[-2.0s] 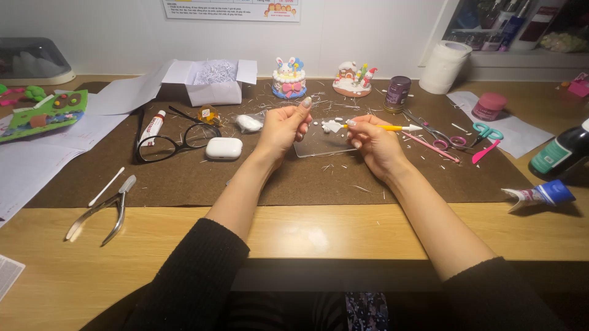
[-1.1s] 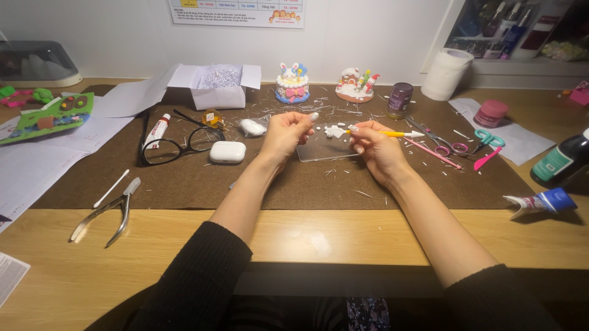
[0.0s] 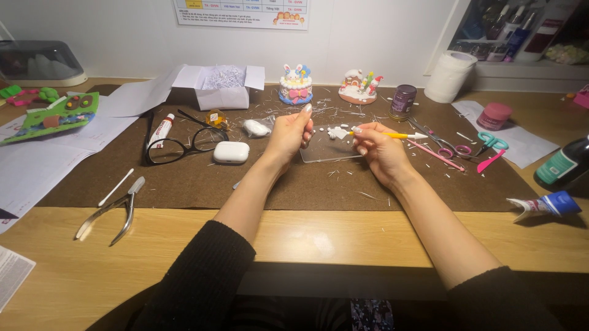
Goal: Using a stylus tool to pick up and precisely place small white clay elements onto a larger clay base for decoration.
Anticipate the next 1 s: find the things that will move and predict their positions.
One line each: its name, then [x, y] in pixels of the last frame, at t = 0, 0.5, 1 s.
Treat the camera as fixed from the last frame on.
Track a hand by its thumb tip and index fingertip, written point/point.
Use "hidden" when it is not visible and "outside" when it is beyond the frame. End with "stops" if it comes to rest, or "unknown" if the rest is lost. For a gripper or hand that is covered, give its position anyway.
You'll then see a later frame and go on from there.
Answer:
yellow sculpting stylus with white tips: [387, 135] [440, 134] hidden
left hand: [310, 106]/[313, 129] [324, 124]/[323, 128] [324, 125]/[322, 131]
right hand: [355, 130]/[357, 128] [442, 108]/[408, 129] [465, 322]/outside

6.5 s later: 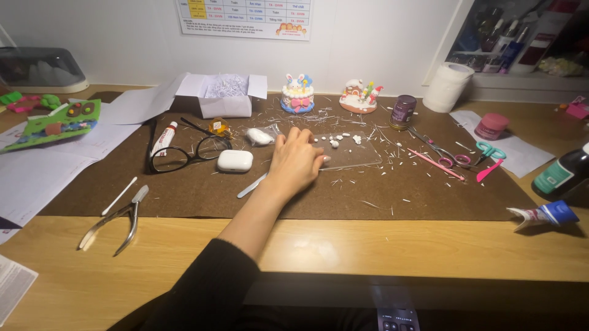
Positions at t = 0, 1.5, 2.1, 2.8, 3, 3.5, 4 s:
yellow sculpting stylus with white tips: hidden hidden [365, 111] [363, 142] stops
left hand: [322, 159]/[321, 157] [325, 160]/[321, 159] [318, 163]/[318, 149] [320, 156]/[321, 161] [323, 146]/[323, 149] [318, 140]/[319, 137] [322, 135]/[318, 142]

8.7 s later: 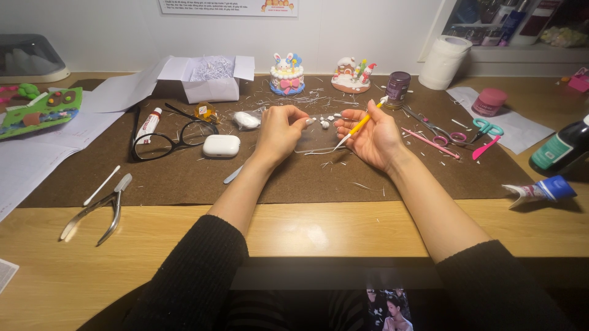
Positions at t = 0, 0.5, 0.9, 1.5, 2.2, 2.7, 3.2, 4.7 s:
left hand: [308, 120]/[308, 119] [308, 123]/[309, 119] [308, 111]/[308, 125] [306, 118]/[308, 119] [309, 107]/[307, 126] [309, 113]/[304, 125] [308, 122]/[309, 122] [307, 119]/[309, 119]

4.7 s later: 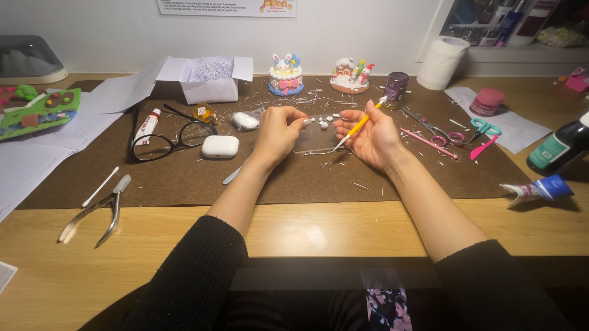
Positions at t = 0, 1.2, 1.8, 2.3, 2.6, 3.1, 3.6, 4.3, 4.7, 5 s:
yellow sculpting stylus with white tips: [360, 124] [359, 125] [359, 125] [359, 125] [359, 125] [360, 126] [357, 129] [384, 148] [365, 155] [363, 131]
left hand: [305, 119]/[307, 120] [308, 124]/[308, 120] [310, 115]/[307, 126] [310, 124]/[307, 125] [313, 114]/[306, 130] [311, 126]/[314, 126] [312, 143]/[317, 138] [307, 168]/[310, 156] [304, 159]/[307, 147] [302, 143]/[305, 132]
right hand: [371, 102]/[343, 115] [371, 102]/[343, 115] [371, 102]/[343, 115] [371, 102]/[343, 116] [371, 103]/[343, 116] [371, 102]/[343, 115] [366, 105]/[341, 121] [352, 151]/[353, 145] [332, 153]/[328, 144] [328, 133]/[327, 128]

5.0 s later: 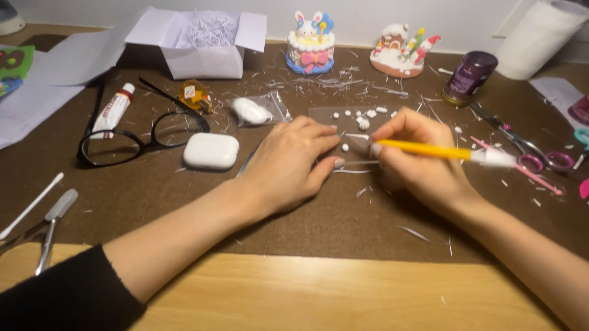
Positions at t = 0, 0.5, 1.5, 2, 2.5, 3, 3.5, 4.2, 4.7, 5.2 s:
yellow sculpting stylus with white tips: [431, 151] [425, 140] [418, 156] [422, 151] [426, 149] [425, 150] [417, 158] [417, 171] [414, 168] [412, 165]
left hand: [335, 159]/[339, 142] [334, 154]/[339, 136] [335, 160]/[342, 146] [335, 161]/[339, 150] [334, 161]/[340, 153] [335, 160]/[341, 154] [334, 160]/[340, 156] [333, 160]/[340, 150] [334, 159]/[337, 141] [333, 159]/[341, 143]
right hand: [375, 147]/[372, 139] [372, 144]/[371, 139] [369, 158]/[370, 160] [370, 157]/[370, 157] [373, 153]/[374, 152] [374, 152]/[374, 152] [372, 152]/[372, 154] [373, 155]/[376, 159] [374, 150]/[376, 153] [371, 147]/[373, 151]

